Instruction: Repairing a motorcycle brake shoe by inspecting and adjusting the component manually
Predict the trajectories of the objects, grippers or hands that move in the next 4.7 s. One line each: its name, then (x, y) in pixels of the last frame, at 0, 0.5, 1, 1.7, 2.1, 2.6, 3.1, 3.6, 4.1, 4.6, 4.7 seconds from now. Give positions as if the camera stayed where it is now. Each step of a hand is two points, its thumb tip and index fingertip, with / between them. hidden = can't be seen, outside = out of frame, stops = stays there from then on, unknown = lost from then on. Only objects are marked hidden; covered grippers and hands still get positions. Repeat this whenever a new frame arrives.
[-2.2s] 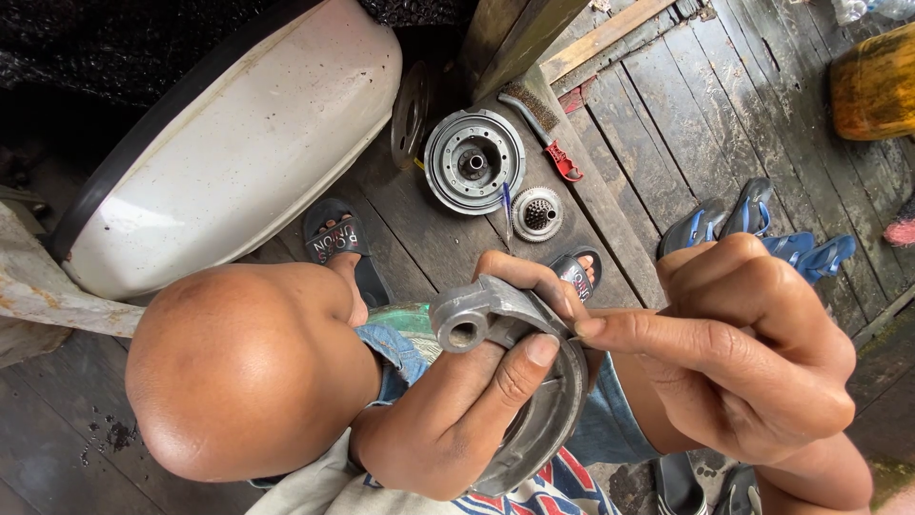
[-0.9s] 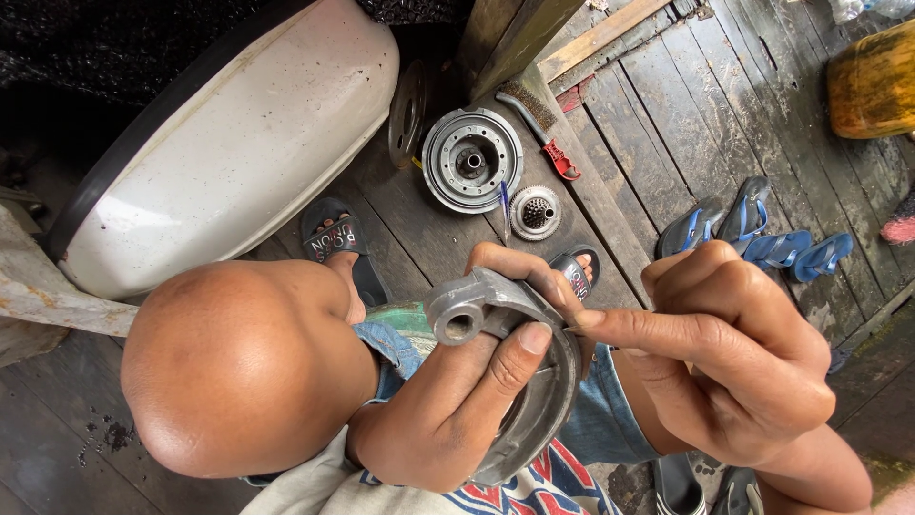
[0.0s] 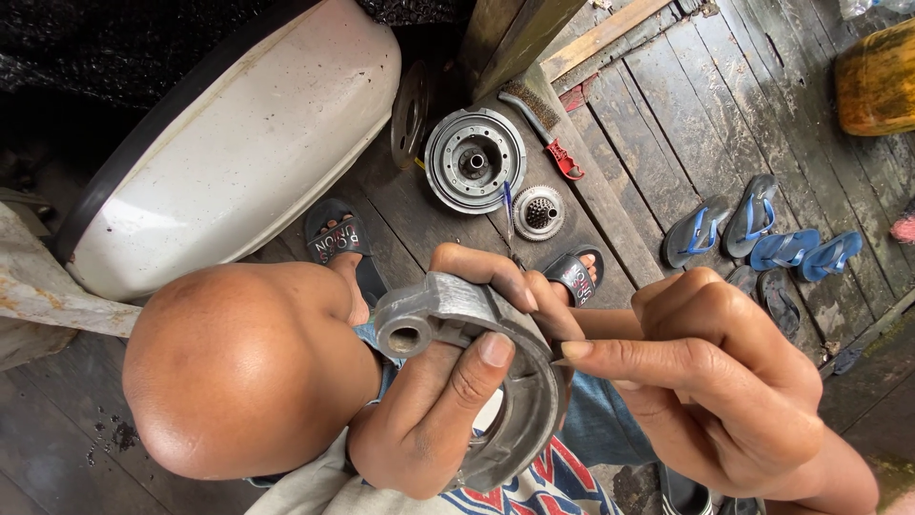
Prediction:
curved metal brake shoe: (535, 360) (535, 375) (537, 387) (555, 394) (590, 380) (585, 377) (582, 372) (579, 367) stops
small thin blade: (559, 360) (565, 374) (598, 335) (620, 336) (587, 360) (586, 356) (581, 352) stops
left hand: (506, 342)/(531, 313) (503, 354)/(522, 321) (510, 369)/(528, 334) (527, 386)/(551, 348) (568, 379)/(600, 335) (558, 373)/(594, 342) (558, 365)/(593, 337) (559, 358)/(587, 332) (554, 353)/(588, 326) stops
right hand: (617, 361)/(588, 342) (621, 366)/(583, 352) (653, 325)/(602, 316) (675, 336)/(622, 320) (634, 345)/(623, 332) (633, 339)/(627, 328) (646, 345)/(620, 319) (623, 346)/(614, 321) (631, 354)/(608, 324) stops

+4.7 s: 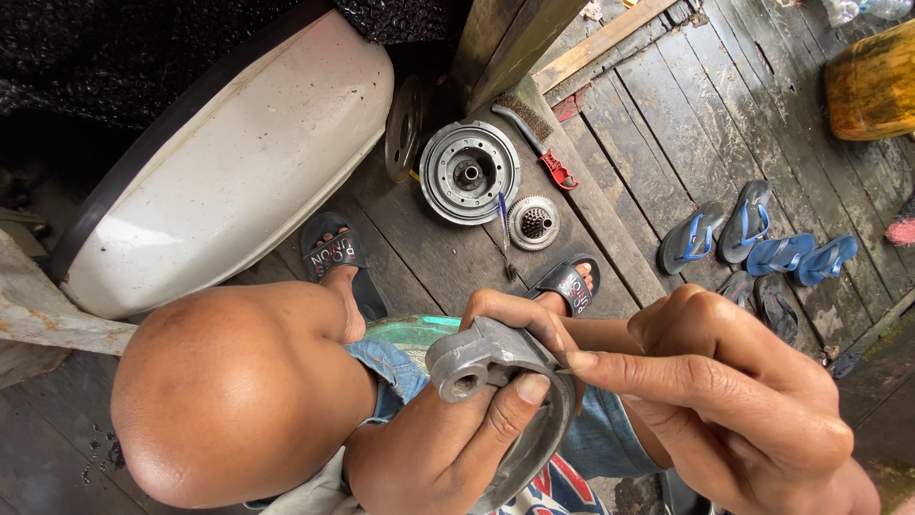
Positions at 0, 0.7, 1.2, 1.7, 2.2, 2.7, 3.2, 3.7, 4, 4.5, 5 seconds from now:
curved metal brake shoe: (558, 389) (553, 390) (498, 383) (523, 433) (534, 426) (542, 410) (540, 404) (534, 398) (535, 391) (528, 386) (533, 431)
small thin blade: (562, 372) (559, 372) (564, 450) (694, 388) (659, 375) (560, 412) (561, 405) (559, 395) (555, 394) (547, 384) (579, 422)
left hand: (530, 383)/(567, 352) (529, 377)/(568, 352) (466, 375)/(475, 363) (495, 436)/(510, 392) (513, 431)/(525, 388) (525, 413)/(541, 370) (519, 408)/(529, 346) (536, 409)/(544, 368) (538, 407)/(546, 361) (537, 398)/(543, 361) (580, 414)/(558, 389)
right hand: (619, 378)/(587, 349) (607, 382)/(587, 348) (631, 430)/(581, 417) (718, 377)/(680, 356) (694, 391)/(669, 364) (585, 418)/(573, 399) (572, 412)/(573, 393) (571, 413)/(574, 383) (577, 422)/(570, 388) (570, 401)/(572, 373) (618, 425)/(596, 399)

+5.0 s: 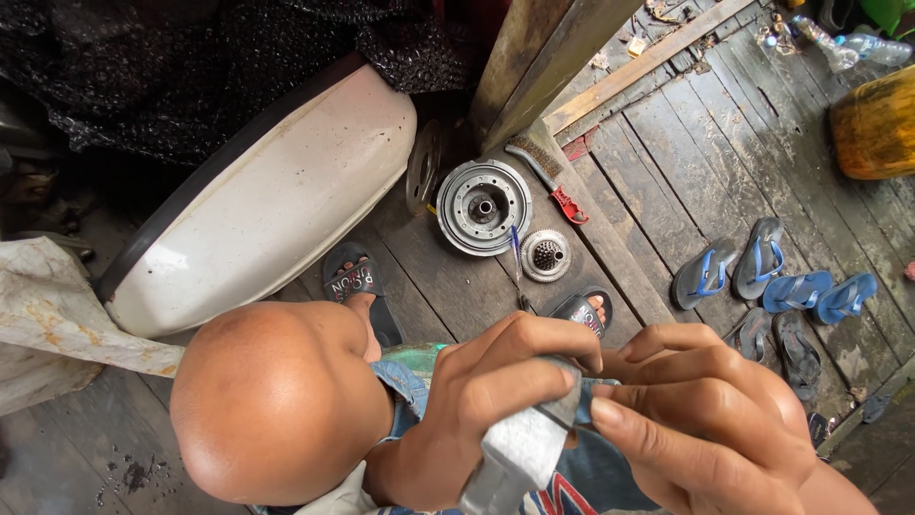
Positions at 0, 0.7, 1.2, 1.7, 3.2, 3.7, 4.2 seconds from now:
curved metal brake shoe: (540, 425) (544, 429) (528, 391) (569, 419) (573, 446) (557, 422) (552, 417)
small thin blade: (583, 425) (590, 413) (609, 403) (605, 421) (604, 450) (569, 411) (560, 403)
left hand: (582, 411)/(562, 387) (544, 378)/(548, 391) (563, 383)/(460, 337) (545, 449)/(612, 346) (568, 446)/(606, 408) (554, 441)/(574, 392) (548, 444)/(567, 389)
right hand: (619, 428)/(598, 403) (621, 411)/(610, 397) (629, 400)/(630, 397) (640, 427)/(631, 414) (635, 436)/(637, 451) (596, 416)/(623, 428) (585, 416)/(603, 421)

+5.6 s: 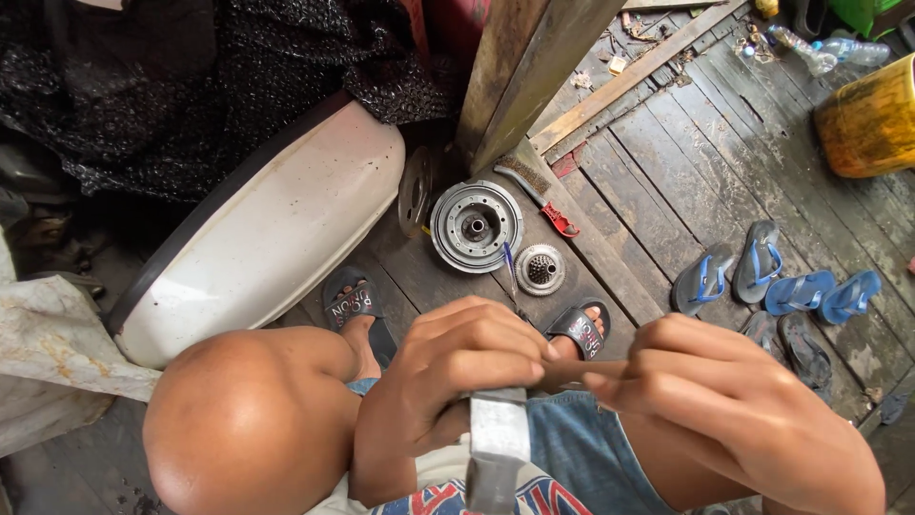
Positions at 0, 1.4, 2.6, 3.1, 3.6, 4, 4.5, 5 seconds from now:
curved metal brake shoe: (499, 409) (515, 410) (522, 456) (520, 445) (527, 438) (526, 436) (528, 436) (525, 424)
small thin blade: hidden (548, 407) (552, 461) (571, 428) (565, 433) (564, 434) (577, 443) (560, 429)
left hand: (507, 396)/(539, 372) (513, 413)/(547, 381) (509, 440)/(558, 428) (508, 419)/(554, 412) (506, 422)/(560, 406) (507, 421)/(557, 404) (514, 419)/(557, 403) (518, 413)/(549, 397)
right hand: (633, 412)/(604, 400) (561, 416)/(605, 437) (583, 465)/(581, 457) (604, 440)/(589, 410) (583, 449)/(585, 416) (589, 447)/(582, 421) (577, 427)/(626, 464) (575, 412)/(631, 442)

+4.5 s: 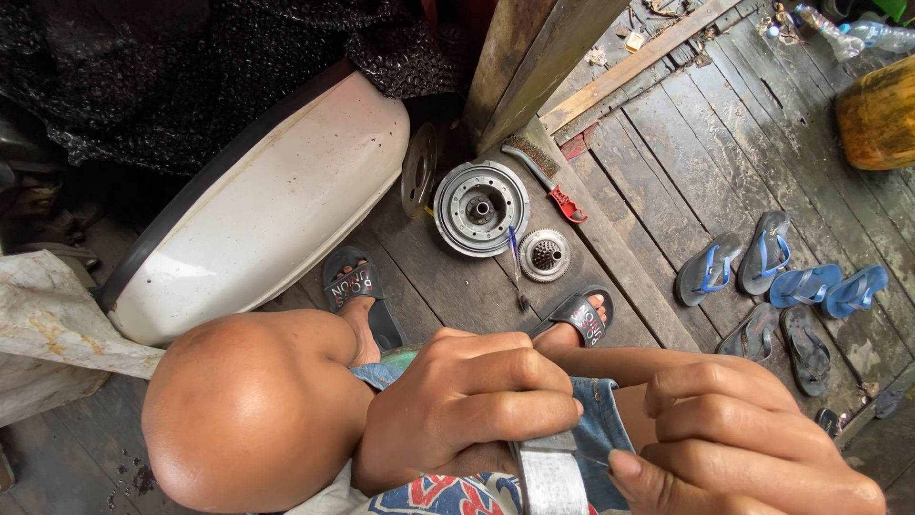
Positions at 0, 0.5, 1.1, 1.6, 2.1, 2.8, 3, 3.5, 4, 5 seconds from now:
curved metal brake shoe: (545, 456) (541, 441) (533, 432) (545, 461) (540, 465) (536, 454) (537, 448) (555, 441) (558, 315) (608, 327)
small thin blade: (595, 461) (575, 440) (565, 433) (561, 451) (575, 465) (550, 444) (549, 440) (585, 441) (591, 418) (600, 382)
left hand: (531, 440)/(576, 419) (535, 431)/(567, 410) (528, 421)/(558, 401) (537, 448)/(578, 433) (524, 452)/(571, 431) (531, 437)/(559, 422) (534, 435)/(562, 418) (557, 450)/(576, 417) (567, 366)/(572, 279) (608, 364)/(595, 319)
right hand: (596, 445)/(647, 485) (591, 424)/(651, 459) (572, 448)/(618, 467) (571, 455)/(618, 477) (596, 456)/(574, 423) (567, 455)/(603, 470) (573, 461)/(595, 468) (601, 445)/(689, 489) (663, 415)/(656, 391) (628, 407)/(638, 399)

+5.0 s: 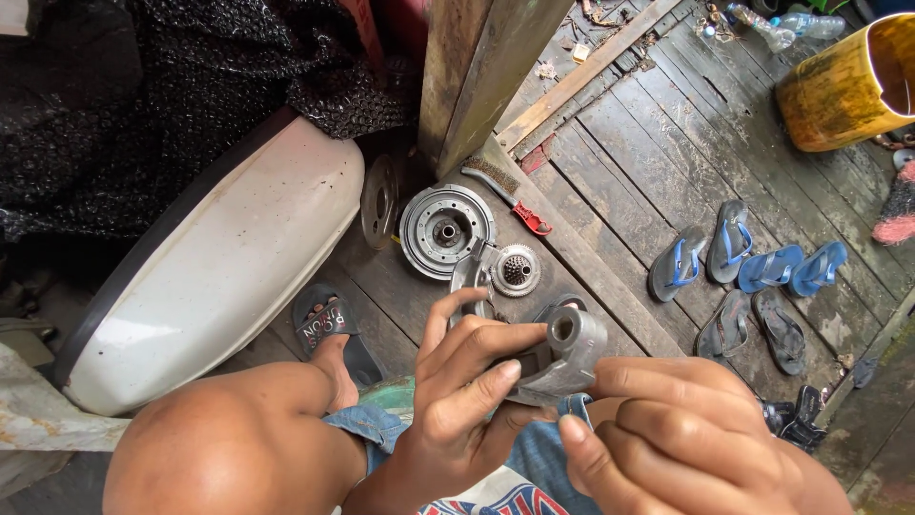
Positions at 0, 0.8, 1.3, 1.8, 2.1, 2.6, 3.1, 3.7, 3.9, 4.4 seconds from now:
curved metal brake shoe: (536, 372) (529, 401) (530, 410) (528, 401) (522, 395) (525, 413) (526, 418) (518, 415) (520, 421) (482, 428)
small thin blade: (548, 418) (548, 434) (559, 429) (548, 435) (553, 428) (544, 452) (542, 455) (543, 461) (549, 463) hidden
left hand: (543, 406)/(518, 369) (527, 426)/(522, 412) (523, 438)/(515, 417) (521, 419)/(514, 412) (516, 415)/(509, 409) (517, 434)/(511, 417) (512, 438)/(509, 434) (507, 437)/(500, 425) (518, 443)/(502, 433) (515, 459)/(463, 442)
right hand: (577, 441)/(585, 432) (571, 431)/(584, 447) (552, 406)/(542, 371) (571, 438)/(591, 451) (575, 444)/(580, 448) (566, 455)/(584, 440) (568, 451)/(621, 464) (567, 457)/(596, 466) (579, 451)/(591, 462) (601, 439)/(616, 413)

